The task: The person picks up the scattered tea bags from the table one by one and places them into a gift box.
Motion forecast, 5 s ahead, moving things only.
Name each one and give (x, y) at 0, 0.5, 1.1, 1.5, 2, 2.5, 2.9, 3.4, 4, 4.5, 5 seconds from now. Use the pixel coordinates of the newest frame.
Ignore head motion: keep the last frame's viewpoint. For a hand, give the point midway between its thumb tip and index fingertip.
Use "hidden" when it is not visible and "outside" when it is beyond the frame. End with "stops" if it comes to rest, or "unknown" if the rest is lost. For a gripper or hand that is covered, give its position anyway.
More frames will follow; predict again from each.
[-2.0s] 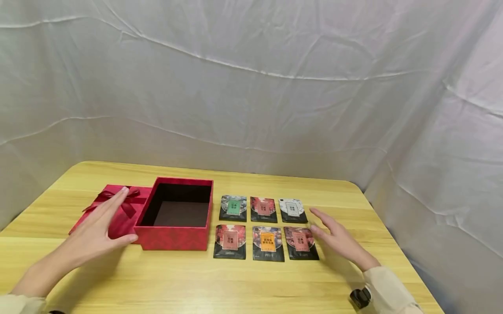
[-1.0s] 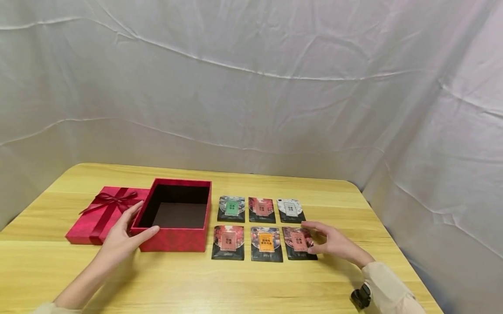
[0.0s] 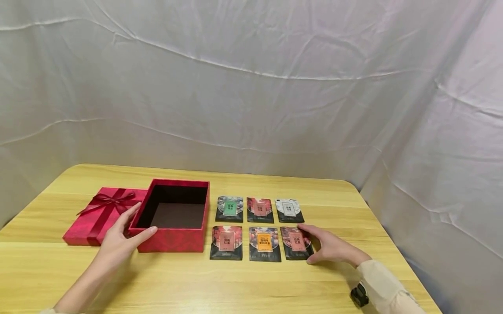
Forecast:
black tea bag with pink label: (297, 243) (298, 244) (298, 241) (294, 235) (282, 235) (273, 232) (266, 229) (255, 220) (244, 209) (238, 205) (228, 204)
right hand: (303, 242) (302, 245) (304, 241) (301, 237) (288, 236) unknown

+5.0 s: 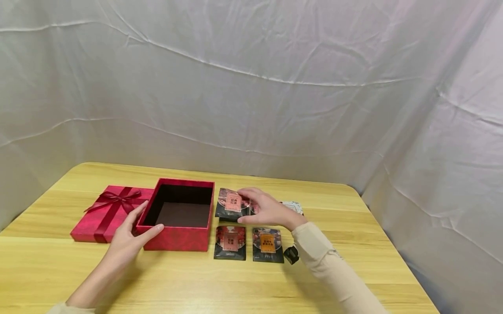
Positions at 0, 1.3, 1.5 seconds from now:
black tea bag with pink label: (233, 204) (198, 198) (195, 196)
right hand: (239, 205) (204, 196) (200, 196)

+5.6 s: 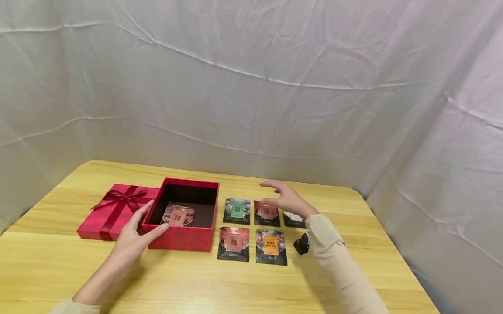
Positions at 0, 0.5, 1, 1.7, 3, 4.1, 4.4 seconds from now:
white and black tea bag: (293, 218) (293, 218) (295, 215) (295, 215) (294, 217) (285, 215) (281, 214)
right hand: (261, 192) (290, 204) (295, 209) (296, 216) (297, 215) (289, 212) (285, 212)

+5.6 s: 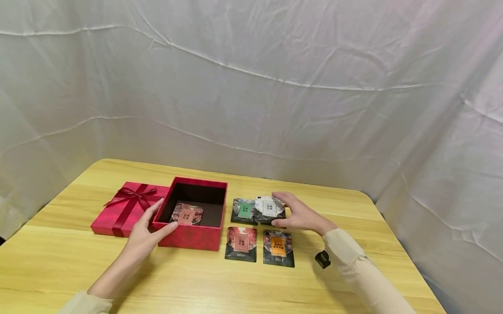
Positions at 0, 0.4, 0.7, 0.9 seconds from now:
white and black tea bag: (269, 208) (263, 202) (257, 197) (254, 194)
right hand: (273, 207) (267, 200) (261, 196) (257, 193)

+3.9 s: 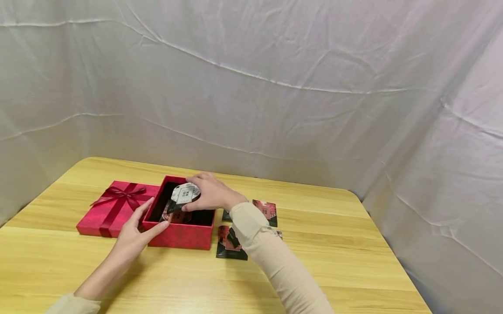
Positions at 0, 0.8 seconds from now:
white and black tea bag: (184, 196) (184, 213)

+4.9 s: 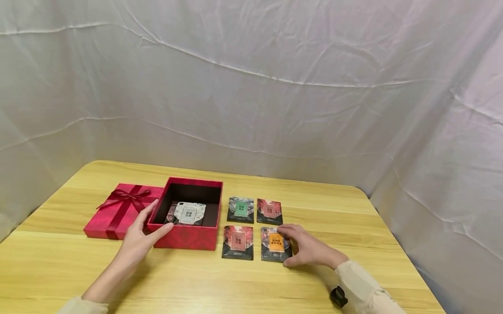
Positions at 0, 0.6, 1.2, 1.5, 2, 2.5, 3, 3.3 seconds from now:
black tea bag with orange label: (276, 244) (276, 235) (273, 231) (268, 226) (259, 215) (252, 211) (242, 205) (237, 202)
right hand: (281, 245) (281, 237) (277, 232) (273, 228) (264, 216) (257, 212) (248, 206) (243, 203)

